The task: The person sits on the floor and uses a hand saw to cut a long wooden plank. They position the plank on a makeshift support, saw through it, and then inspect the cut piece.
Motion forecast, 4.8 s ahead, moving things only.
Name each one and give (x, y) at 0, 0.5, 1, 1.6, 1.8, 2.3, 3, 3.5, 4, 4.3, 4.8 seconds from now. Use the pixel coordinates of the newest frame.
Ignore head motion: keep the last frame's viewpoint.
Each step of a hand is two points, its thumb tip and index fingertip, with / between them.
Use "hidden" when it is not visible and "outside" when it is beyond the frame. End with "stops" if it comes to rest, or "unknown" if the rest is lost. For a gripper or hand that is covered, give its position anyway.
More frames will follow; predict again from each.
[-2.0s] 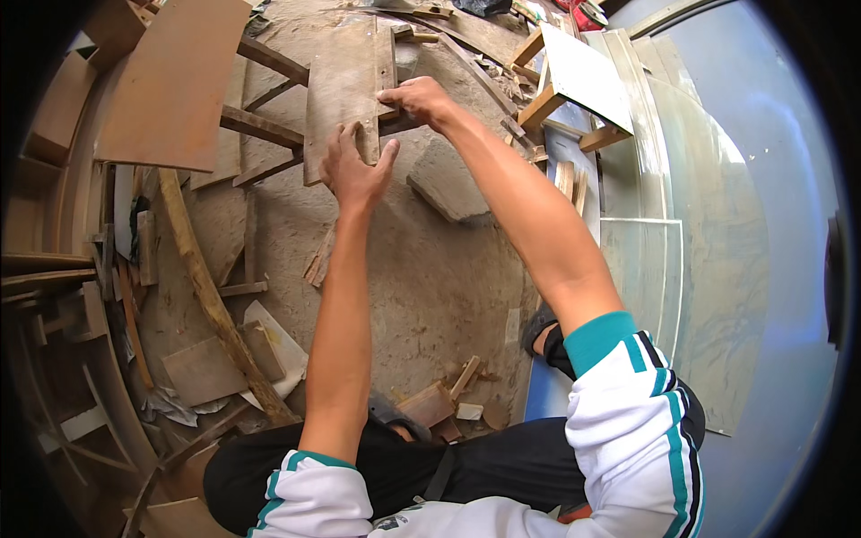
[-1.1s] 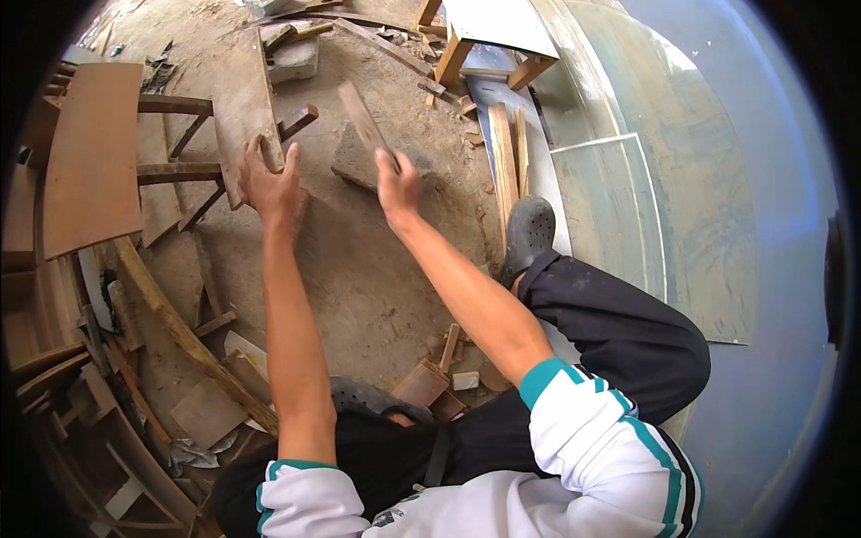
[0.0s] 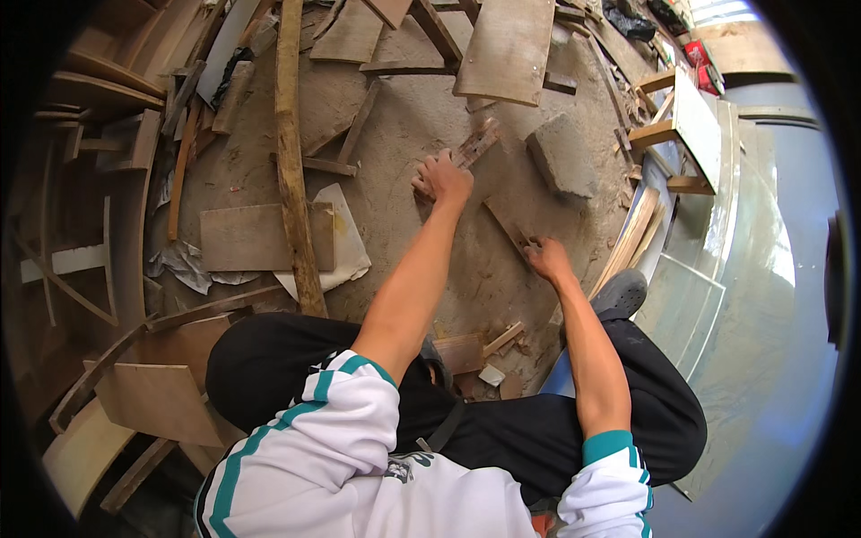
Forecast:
thick worn wooden batten: (464, 152) (506, 154) (495, 158) (499, 154) (484, 170) stops
plywood board with a broken edge: (350, 30) (350, 30) (350, 30) (350, 30) (350, 30) (350, 30) hidden hidden outside (178, 25) (526, 108)
left hand: (467, 172)/(445, 153) (514, 171)/(491, 162) (495, 181)/(471, 162) (490, 153)/(463, 150) (422, 120)/(424, 133) (343, 77)/(336, 88) (342, 45)/(335, 62) (308, 20)/(301, 37) outside/(137, 10) unknown
right hand: (528, 248)/(534, 239) (576, 198)/(586, 193) (541, 186)/(546, 186) (596, 135)/(597, 130) (569, 94)/(573, 92) (546, 107)/(546, 108) (563, 103)/(568, 102) (545, 101)/(555, 97) (535, 94)/(544, 89) (531, 94)/(542, 87) (553, 94)/outside

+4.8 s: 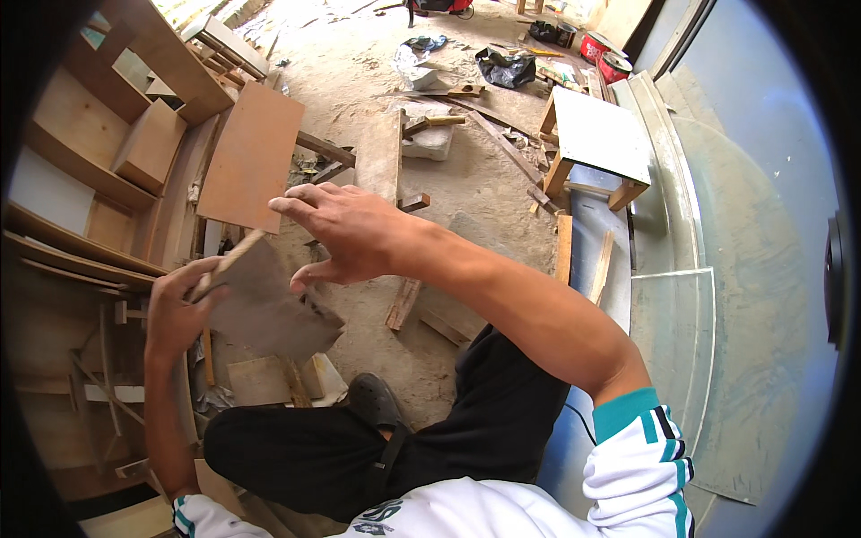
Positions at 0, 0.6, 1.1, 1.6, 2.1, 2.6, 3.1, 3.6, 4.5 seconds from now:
plywood board with a broken edge: (269, 303) (349, 256) (378, 177) hidden hidden hidden (247, 382) (223, 363) hidden
left hand: (225, 292)/(218, 261) (320, 241)/(318, 198) (360, 193)/(340, 176) outside/(382, 0) unknown
right hand: (297, 276)/(282, 201) (377, 210)/(325, 208) (428, 186)/(413, 164) unknown

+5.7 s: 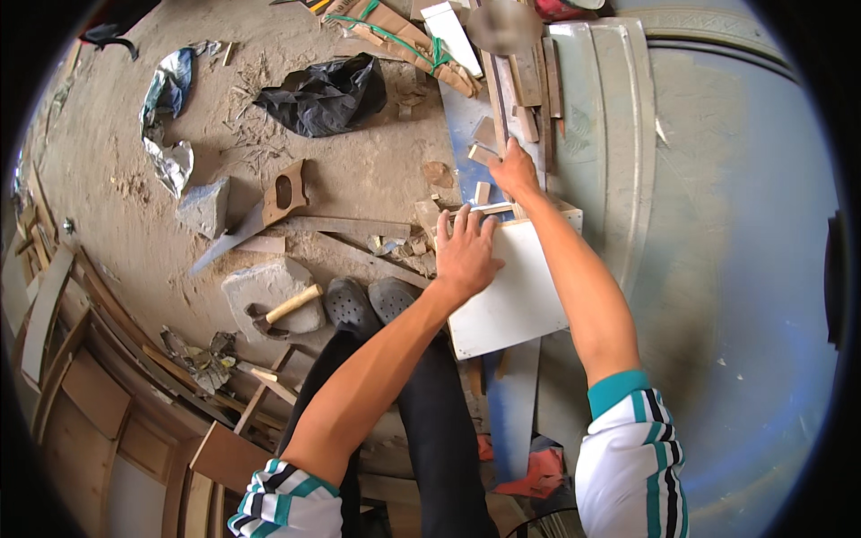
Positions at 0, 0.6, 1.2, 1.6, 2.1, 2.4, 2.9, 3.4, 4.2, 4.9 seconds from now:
long narrow plank with a dark red face: (506, 101) (101, 463) (258, 504) (296, 479) (315, 446) (316, 449) (328, 438) (327, 431) (323, 416) (325, 414)
left hand: (500, 263)/(492, 217) (314, 369)/(325, 341) (305, 413)/(313, 407) (340, 415)/(332, 418) (340, 400)/(324, 400) (343, 402)/(325, 400) (343, 387)/(320, 391) (343, 382)/(320, 395) (330, 390)/(321, 395) (342, 416)/(356, 435)
right hand: (495, 159)/(508, 149) (378, 374)/(400, 357) (306, 401)/(280, 393) (302, 363)/(291, 369) (292, 362)/(282, 371) (290, 359)/(291, 372) (295, 351)/(294, 361) (281, 349)/(278, 361) (289, 353)/(278, 361) (297, 359)/(282, 360)

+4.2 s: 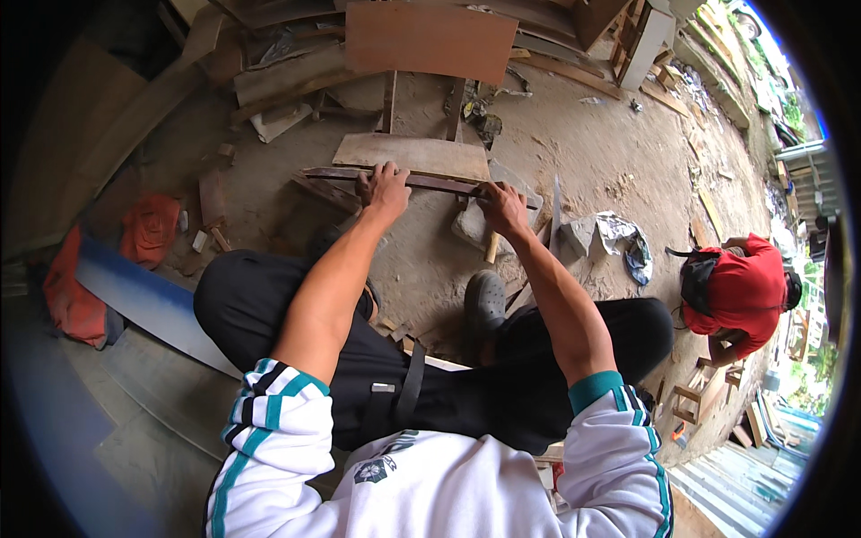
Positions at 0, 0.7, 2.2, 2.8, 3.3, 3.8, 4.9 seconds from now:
left hand: (407, 190)/(406, 174) (385, 183)/(347, 171) (369, 181)/(362, 183) (366, 182)/(356, 187) (378, 178)/(364, 184) (393, 182)/(380, 182) (400, 176)/(387, 184)
right hand: (481, 204)/(481, 186) (475, 206)/(480, 190) (472, 208)/(474, 187) (487, 193)/(490, 182) (444, 210)/(431, 188) (452, 210)/(429, 188) (488, 212)/(490, 189)

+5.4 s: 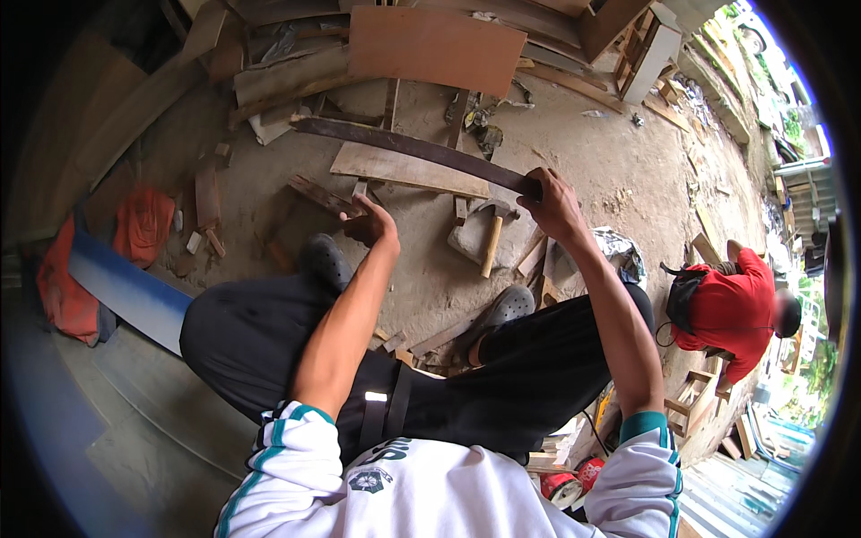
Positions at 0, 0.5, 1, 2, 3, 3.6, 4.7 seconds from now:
long narrow plank with a dark red face: (424, 151) (424, 153) (449, 170) (404, 148) (362, 177) (380, 196) (386, 189)
left hand: (359, 187)/(344, 211) (417, 143)/(416, 145) (363, 145)/(386, 139) (414, 135)/(427, 130) (354, 165)/(348, 167) (350, 191)/(344, 199) (350, 187)/(347, 192)
right hand: (522, 199)/(531, 180) (508, 228)/(519, 209) (535, 222)/(534, 206) (495, 236)/(502, 219) (478, 214)/(485, 196) (478, 213)/(477, 207) (480, 206)/(482, 202)

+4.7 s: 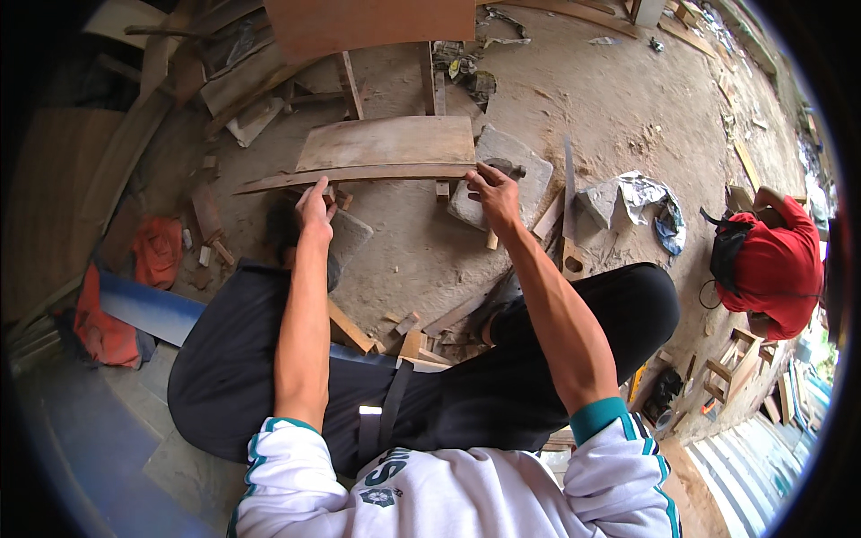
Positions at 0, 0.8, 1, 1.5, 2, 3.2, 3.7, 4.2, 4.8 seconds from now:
left hand: (324, 178)/(324, 183) (327, 177)/(325, 180) (328, 176)/(326, 184) (332, 178)/(328, 182) (353, 174)/(327, 166) (418, 179)/(423, 158) (423, 175)/(419, 154) (420, 169)/(430, 151) (404, 172)/(426, 155)
right hand: (468, 172)/(474, 164) (470, 173)/(473, 164) (470, 175)/(476, 164) (473, 175)/(481, 161) (474, 175)/(482, 162) (466, 216)/(480, 194) (529, 278)/(529, 274) (521, 272)/(526, 271) (494, 206)/(504, 187)

